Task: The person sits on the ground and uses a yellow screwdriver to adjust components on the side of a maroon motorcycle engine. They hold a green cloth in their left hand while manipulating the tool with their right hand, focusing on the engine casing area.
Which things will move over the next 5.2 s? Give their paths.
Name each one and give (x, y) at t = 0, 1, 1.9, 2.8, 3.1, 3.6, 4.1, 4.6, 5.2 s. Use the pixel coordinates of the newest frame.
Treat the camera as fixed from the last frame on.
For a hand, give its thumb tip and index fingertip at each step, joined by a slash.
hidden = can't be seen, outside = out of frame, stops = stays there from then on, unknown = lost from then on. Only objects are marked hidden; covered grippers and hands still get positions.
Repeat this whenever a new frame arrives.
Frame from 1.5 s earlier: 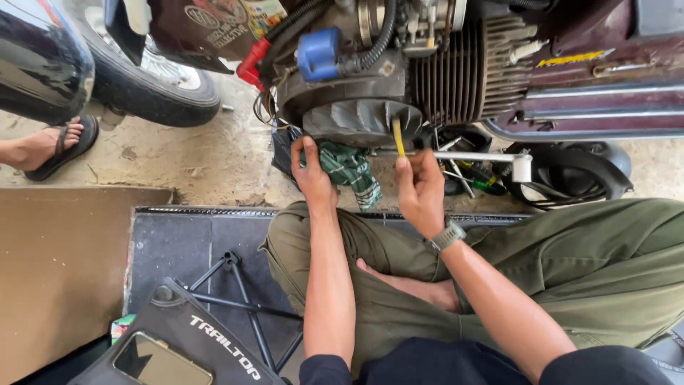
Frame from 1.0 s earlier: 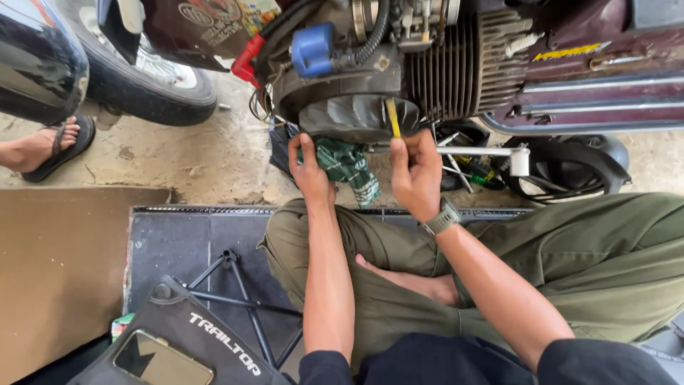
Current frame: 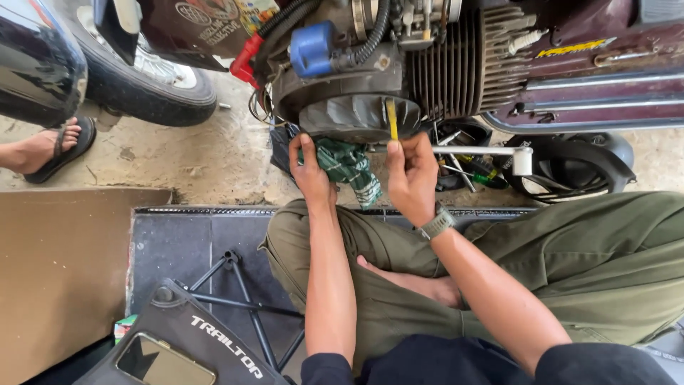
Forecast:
yellow-handled brush tool: (393, 130) (387, 157) (392, 154) (392, 156) (392, 160) (400, 155) (405, 160) (396, 170) (402, 188)
right hand: (397, 144)/(394, 151) (388, 152)/(382, 156) (394, 146)/(377, 158) (394, 147)/(377, 159) (394, 151)/(379, 165) (406, 145)/(388, 159) (410, 149)/(391, 162) (408, 152)/(389, 162) (403, 177)/(390, 190)

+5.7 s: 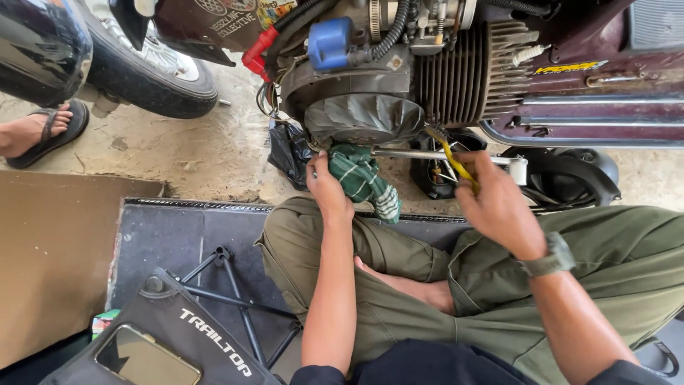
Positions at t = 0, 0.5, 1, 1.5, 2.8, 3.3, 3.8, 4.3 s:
yellow-handled brush tool: (457, 165) (481, 126) (463, 114) (455, 111) (467, 110) (446, 124) (477, 121) (462, 124)
left hand: (322, 151)/(327, 156) (317, 151)/(321, 154) (316, 150)/(321, 153) (317, 142)/(317, 141) (325, 137)/(317, 136) (325, 136)/(316, 136) (322, 141)/(318, 139) (328, 137)/(319, 136)
right hand: (465, 188)/(460, 161) (489, 117)/(515, 107) (476, 94)/(483, 93) (467, 90)/(472, 90) (481, 94)/(490, 88) (459, 109)/(470, 106) (496, 106)/(509, 108) (463, 116)/(478, 113)

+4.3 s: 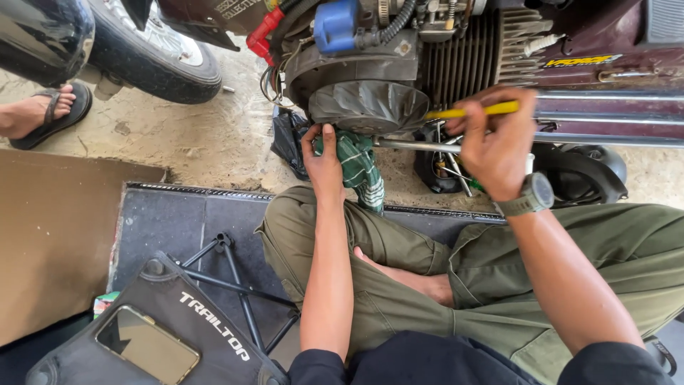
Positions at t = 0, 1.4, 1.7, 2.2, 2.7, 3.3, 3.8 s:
yellow-handled brush tool: (468, 111) (458, 116) (472, 108) (508, 113) (465, 115) (457, 130) (480, 112)
right hand: (470, 103)/(485, 100) (462, 106)/(477, 105) (483, 99)/(494, 97) (530, 95)/(543, 101) (459, 114)/(482, 108) (451, 128)/(478, 118) (474, 104)/(505, 103)

